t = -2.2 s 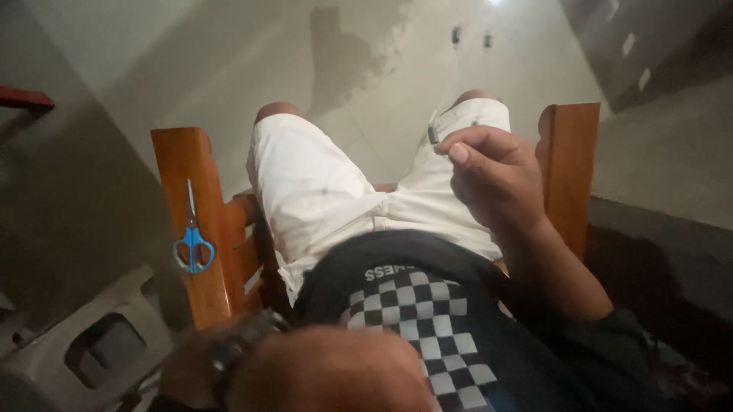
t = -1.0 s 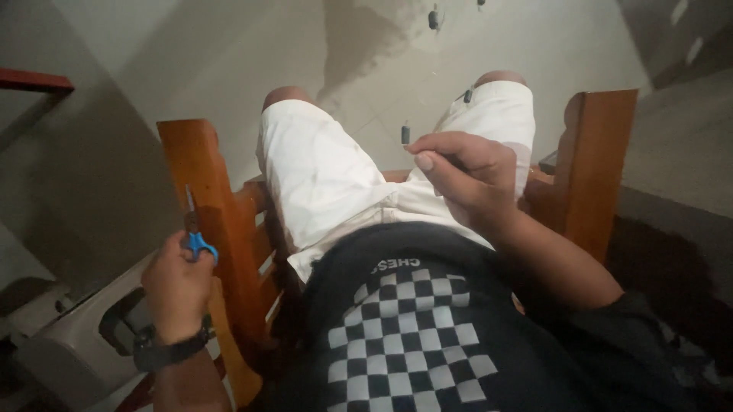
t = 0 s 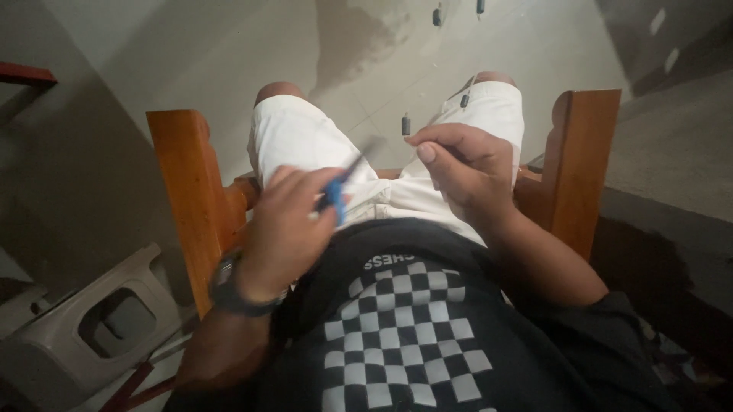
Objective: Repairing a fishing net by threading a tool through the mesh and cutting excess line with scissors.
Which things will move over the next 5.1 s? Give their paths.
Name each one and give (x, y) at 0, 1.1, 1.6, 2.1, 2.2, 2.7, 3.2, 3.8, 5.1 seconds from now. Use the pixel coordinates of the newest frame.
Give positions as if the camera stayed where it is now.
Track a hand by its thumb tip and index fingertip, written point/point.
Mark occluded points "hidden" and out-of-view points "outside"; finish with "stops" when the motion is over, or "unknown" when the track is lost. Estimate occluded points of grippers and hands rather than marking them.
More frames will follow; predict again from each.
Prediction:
blue-handled scissors: (342, 183) (200, 202) stops
fishing net with weights: (447, 94) (445, 105) (441, 107) (432, 104) (435, 99) (445, 72) (468, 8) outside outside
left hand: (344, 205)/(343, 176) (403, 148)/(407, 150) (400, 180)/(401, 177) (391, 184)/(394, 183) (393, 187)/(395, 184) (410, 185)/(402, 186) (431, 135)/(424, 129) (568, 63)/(562, 54) unknown
right hand: (419, 140)/(412, 132) (451, 159)/(442, 154) (425, 178)/(416, 193) (416, 176)/(410, 189) (408, 179)/(396, 182) (601, 2)/outside outside outside outside

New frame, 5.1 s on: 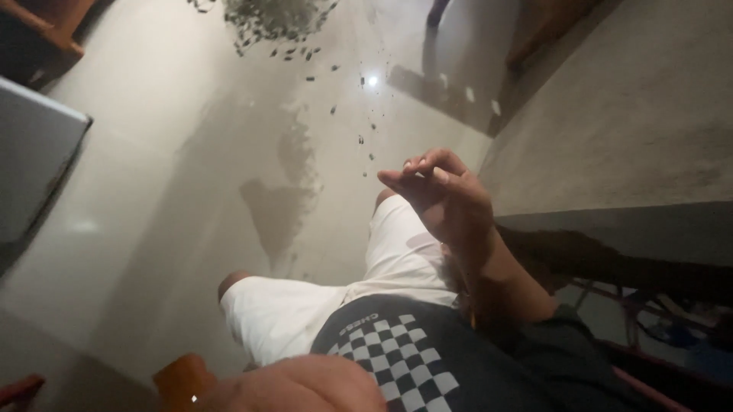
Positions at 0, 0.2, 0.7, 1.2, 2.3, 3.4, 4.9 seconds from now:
blue netting needle: hidden (345, 397) (310, 393) (289, 322) (523, 188) (314, 194) (313, 215)
fishing net with weights: (338, 80) (325, 86) (313, 81) (354, 136) (397, 213) (337, 127) (307, 141)
right hand: (431, 181)/(422, 175) (404, 195)/(398, 187) (359, 205)/(354, 199) (377, 214)/(363, 192) (478, 180)/(395, 161) (383, 194)/(379, 194) (367, 214)/(352, 194)

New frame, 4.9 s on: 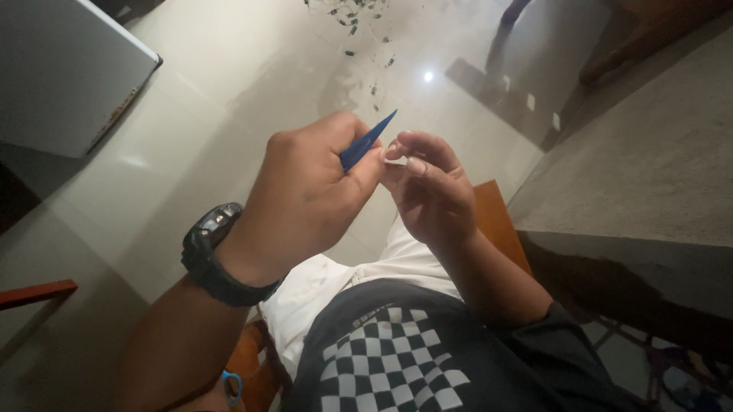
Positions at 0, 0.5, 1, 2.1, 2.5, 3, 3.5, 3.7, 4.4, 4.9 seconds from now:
blue netting needle: (362, 145) (373, 146) (369, 156) (310, 221) (312, 222) (356, 249) (345, 229) (335, 206) (245, 213) (260, 230)
fishing net with weights: (372, 69) (362, 64) (373, 55) (332, 88) (323, 102) (330, 108) (337, 107) (344, 102) (344, 114) (347, 125)
left hand: (380, 149)/(356, 172) (386, 154)/(362, 178) (381, 162)/(369, 182) (354, 205)/(349, 202) (361, 208)/(361, 204) (364, 213)/(361, 209) (352, 230)/(356, 207) (331, 232)/(330, 194) (231, 210)/(242, 203) (241, 205)/(292, 213)
right hand: (413, 165)/(403, 139) (408, 172)/(397, 143) (395, 177)/(389, 146) (376, 194)/(371, 200) (371, 214)/(367, 216) (365, 203)/(361, 199) (390, 190)/(388, 188) (406, 188)/(402, 187) (432, 181)/(427, 183) (449, 183)/(445, 177)

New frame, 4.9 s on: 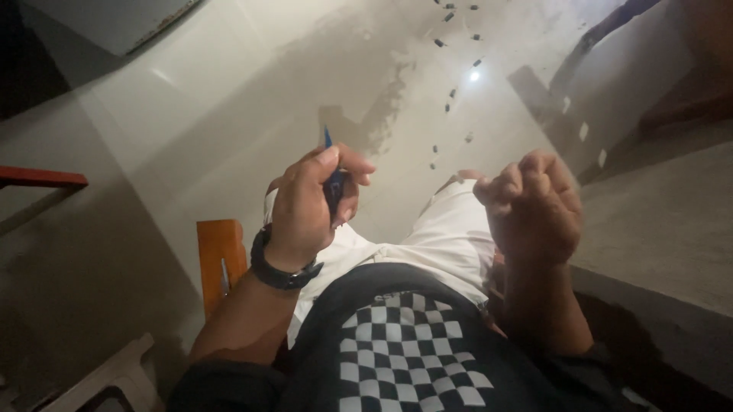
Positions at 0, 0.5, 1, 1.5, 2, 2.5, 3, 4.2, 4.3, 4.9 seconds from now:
blue netting needle: (333, 179) (356, 203) (390, 186) (395, 175) (413, 176) (407, 174) (394, 199) (414, 209) (423, 231) (440, 255)
fishing net with weights: (452, 96) (451, 111) (423, 110) (427, 120) (437, 108) (425, 112) (411, 117) (476, 113) (491, 110) (505, 114)
left hand: (325, 148)/(368, 171) (348, 167)/(398, 161) (394, 187)/(417, 221) (392, 173)/(424, 160) (414, 180)/(435, 173) (409, 177)/(420, 188) (383, 167)/(422, 164) (418, 214)/(433, 201) (432, 228)/(434, 230) (461, 237)/(433, 251)
right hand: (541, 186)/(541, 179) (536, 165)/(530, 163) (473, 153)/(468, 163) (480, 184)/(475, 191) (475, 159)/(469, 166) (450, 158)/(442, 163) (485, 156)/(475, 154) (559, 161)/(544, 162) (567, 165)/(554, 169) (583, 192)/(572, 198)

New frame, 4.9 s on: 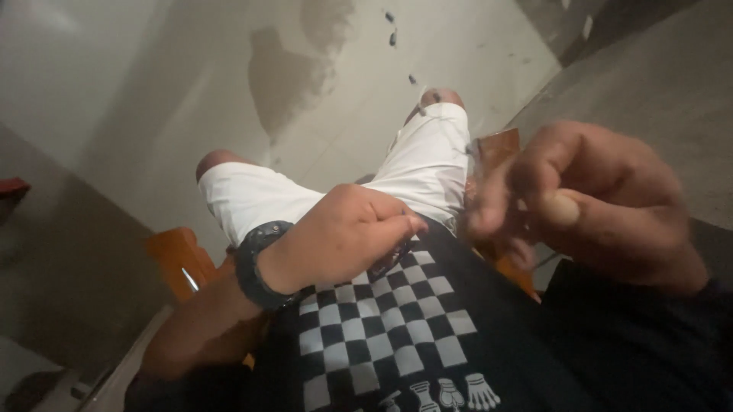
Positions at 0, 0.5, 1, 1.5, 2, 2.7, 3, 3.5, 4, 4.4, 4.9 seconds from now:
blue netting needle: (396, 251) (395, 241) (363, 236) (360, 250) (386, 247) (300, 180) (237, 151) (204, 190) (155, 176) (266, 220) (301, 243)
fishing net with weights: (435, 94) (431, 88) (422, 81) (428, 86) (438, 86) (413, 34) (403, 16) outside outside (430, 21) (497, 47)
left hand: (417, 223)/(387, 248) (407, 211)/(386, 224) (370, 199)/(367, 216) (365, 206)/(379, 210) (386, 222)/(392, 232) (244, 142)/(248, 146) (158, 134)/(169, 139) (114, 161)/(134, 169) (87, 188)/(85, 175) (255, 183)/(248, 160) (349, 272)/(343, 276)
right hand: (546, 203)/(531, 213) (553, 192)/(541, 201) (560, 157)/(548, 164) (567, 170)/(552, 177) (579, 170)/(564, 173) unknown

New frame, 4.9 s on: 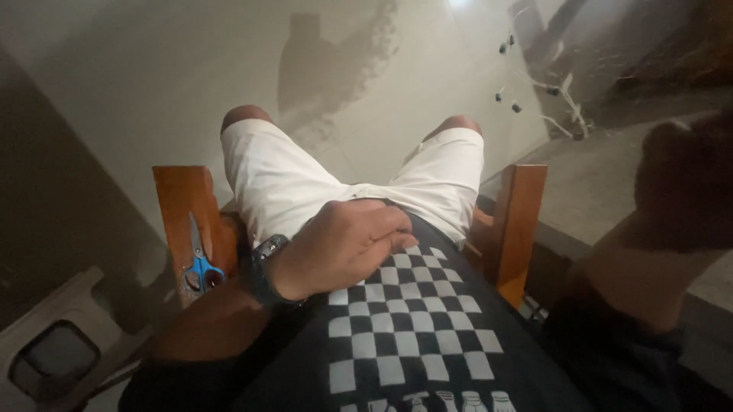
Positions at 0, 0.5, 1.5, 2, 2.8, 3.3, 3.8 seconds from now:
blue netting needle: (361, 200) (385, 231) (222, 171) (220, 171) (216, 171) (465, 187) (533, 192)
fishing net with weights: (542, 92) (546, 68) (564, 52) (666, 19) (670, 68) (648, 82) (611, 87)
left hand: (412, 236)/(401, 241) (403, 199)/(389, 213) (237, 157)/(238, 162) unknown
right hand: (686, 138)/(680, 168) (652, 85)/(649, 91) (688, 176)/(674, 169) (642, 195)/(635, 184) (616, 224)/(616, 226) (584, 224)/(588, 222) (582, 222)/(584, 221)

